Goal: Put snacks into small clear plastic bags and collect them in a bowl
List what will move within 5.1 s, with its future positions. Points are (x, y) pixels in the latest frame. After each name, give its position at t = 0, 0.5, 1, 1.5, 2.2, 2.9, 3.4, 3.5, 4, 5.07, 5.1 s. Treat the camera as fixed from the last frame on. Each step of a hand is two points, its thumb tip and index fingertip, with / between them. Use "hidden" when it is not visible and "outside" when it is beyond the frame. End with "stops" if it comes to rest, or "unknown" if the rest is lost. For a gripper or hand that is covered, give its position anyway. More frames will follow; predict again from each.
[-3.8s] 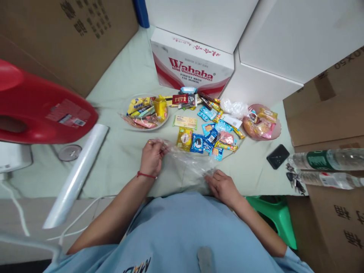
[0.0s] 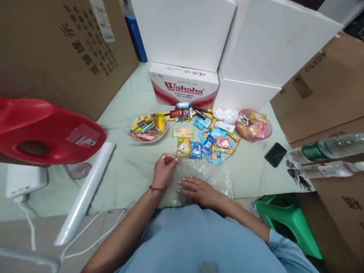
clear plastic bag: (204, 179) (199, 177) (192, 174) (188, 172) (194, 174) (189, 176) (186, 181) (185, 178) (191, 174) (181, 167) (179, 166)
light blue snack packet: (183, 105) (183, 105) (183, 105) (183, 105) (180, 107) (196, 170) (186, 172) (188, 172) stops
red snack packet: (177, 114) (177, 114) (177, 114) (184, 122) (199, 134) stops
left hand: (178, 158)/(173, 159) (178, 166)/(179, 159) (180, 172)/(177, 157) (180, 172)/(177, 157) (180, 172)/(177, 156) (180, 174)/(175, 158) (172, 176)/(169, 160) (167, 182)/(170, 165) (167, 186)/(171, 185) (167, 162)/(164, 158) (166, 162)/(164, 159)
right hand: (188, 198)/(178, 194) (178, 195)/(170, 192) (194, 134)/(189, 133) (190, 124)/(185, 119) (186, 109)/(183, 106) (201, 175)/(195, 166) (194, 175)/(188, 169) (199, 181)/(193, 171) (218, 181)/(213, 181) (190, 161)/(185, 164) (190, 165)/(185, 168)

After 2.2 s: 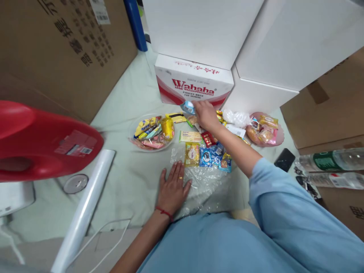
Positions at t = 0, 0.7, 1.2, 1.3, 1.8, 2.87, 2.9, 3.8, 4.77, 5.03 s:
clear plastic bag: (208, 186) (201, 187) (197, 192) (195, 191) (203, 186) (192, 177) (190, 176) (210, 178) (206, 169) (244, 151)
light blue snack packet: (189, 108) (205, 176) (195, 178) (197, 179) (200, 178) (200, 178) (198, 178) (198, 172) (205, 169) (243, 151)
left hand: (189, 180)/(186, 163) (190, 183)/(184, 165) (181, 185)/(178, 167) (177, 192)/(180, 174) (177, 198)/(180, 195) (175, 169)/(170, 164) (174, 169)/(171, 165) (208, 186)/(210, 176) (177, 195)/(177, 189) (176, 196)/(177, 190)
right hand: (197, 110)/(193, 106) (212, 185)/(206, 174) (206, 185)/(199, 179) (211, 192)/(205, 181) (232, 193)/(226, 192) (202, 170)/(196, 172) (202, 175)/(196, 177) (222, 178)/(222, 171) (199, 179)/(195, 176) (255, 152)/(250, 144)

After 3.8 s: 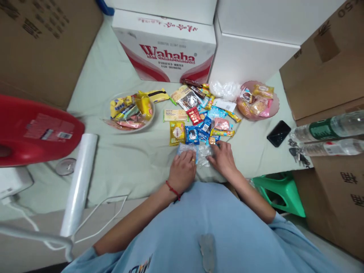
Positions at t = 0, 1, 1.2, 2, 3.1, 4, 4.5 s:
clear plastic bag: (196, 155) (191, 146) (229, 125) hidden (249, 94) stops
light blue snack packet: (187, 151) (192, 147) (229, 126) hidden (249, 94) stops
clear plastic bag: hidden hidden hidden hidden (203, 146) (195, 146) (194, 150)
left hand: (193, 162)/(197, 153) (163, 172)/(164, 167) (163, 173)/(164, 167) (162, 170)/(163, 166) (203, 151)/(196, 142) (190, 149)/(186, 151) (171, 144)/(169, 147)
right hand: (209, 154)/(209, 148) (184, 156)/(181, 153) (239, 124)/(235, 117) unknown

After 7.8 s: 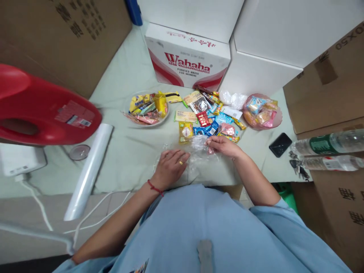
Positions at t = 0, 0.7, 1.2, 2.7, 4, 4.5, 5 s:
clear plastic bag: (193, 158) (193, 167) (197, 168) (200, 166) (184, 164) (177, 164) (186, 162)
yellow snack packet: (186, 132) (186, 132) (186, 132) (184, 133) (204, 161) (184, 159) (190, 160)
crumpled clear plastic bag: (199, 142) (199, 142) (192, 148) (237, 109) stops
left hand: (184, 164)/(189, 157) (179, 166)/(183, 153) (180, 171)/(180, 154) (179, 170)/(178, 154) (169, 177)/(166, 158) (160, 182)/(163, 165) (162, 171)/(166, 173)
right hand: (204, 144)/(206, 146) (201, 144)/(198, 138) (197, 145)/(198, 146) (190, 130)/(187, 128) (207, 165)/(203, 156) (190, 165)/(185, 154) (213, 173)/(210, 173)

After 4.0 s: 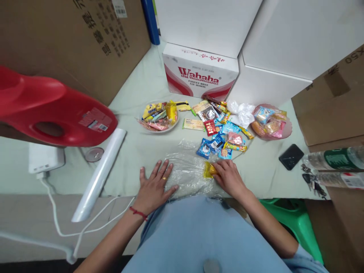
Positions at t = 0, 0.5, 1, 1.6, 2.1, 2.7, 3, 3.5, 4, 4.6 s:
clear plastic bag: (191, 171) (183, 171) (192, 169) (194, 159) (179, 164) (198, 168) (205, 162) (194, 162) (185, 164) (297, 120)
yellow snack packet: (210, 170) (190, 167) (196, 167) (196, 167) (190, 167) (193, 168) (198, 164) (192, 161) (186, 164) (296, 120)
left hand: (175, 184)/(173, 164) (166, 189)/(169, 171) (168, 178)/(172, 179) (164, 164)/(168, 156) (185, 175)/(193, 169) (183, 167)/(181, 170) (198, 173)/(202, 162) (193, 177)/(200, 167) (175, 179)/(177, 176) (175, 178)/(178, 175)
right hand: (214, 174)/(210, 164) (197, 173)/(191, 161) (219, 182)/(216, 182) (210, 147)/(208, 142) (195, 164)/(191, 164) (195, 180)/(186, 175) (205, 176)/(198, 174) (203, 163)/(201, 164) (181, 172)/(185, 162) (301, 123)/(301, 115)

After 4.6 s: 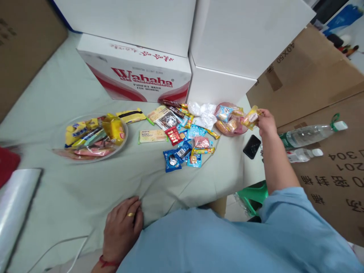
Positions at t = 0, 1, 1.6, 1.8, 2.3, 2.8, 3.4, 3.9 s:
clear plastic bag: (251, 117) (243, 124) stops
yellow snack packet: (251, 117) (243, 124) stops
crumpled clear plastic bag: (208, 121) (207, 119) (195, 152) (185, 167) (186, 167) (184, 166) (184, 178) (185, 169)
left hand: (139, 209)/(143, 203) (139, 207)/(142, 203) (166, 183)/(166, 178) (188, 171)/(182, 169) (170, 166)/(175, 169) (175, 175)/(171, 174) (156, 180)/(154, 181) (182, 174)/(184, 168)
right hand: (256, 118)/(254, 111) (214, 117)/(214, 113) (196, 154)/(196, 150) (189, 167)/(191, 160) (197, 166)/(197, 165) (201, 166)/(198, 158) (197, 160)/(197, 162) (194, 167)/(191, 165)

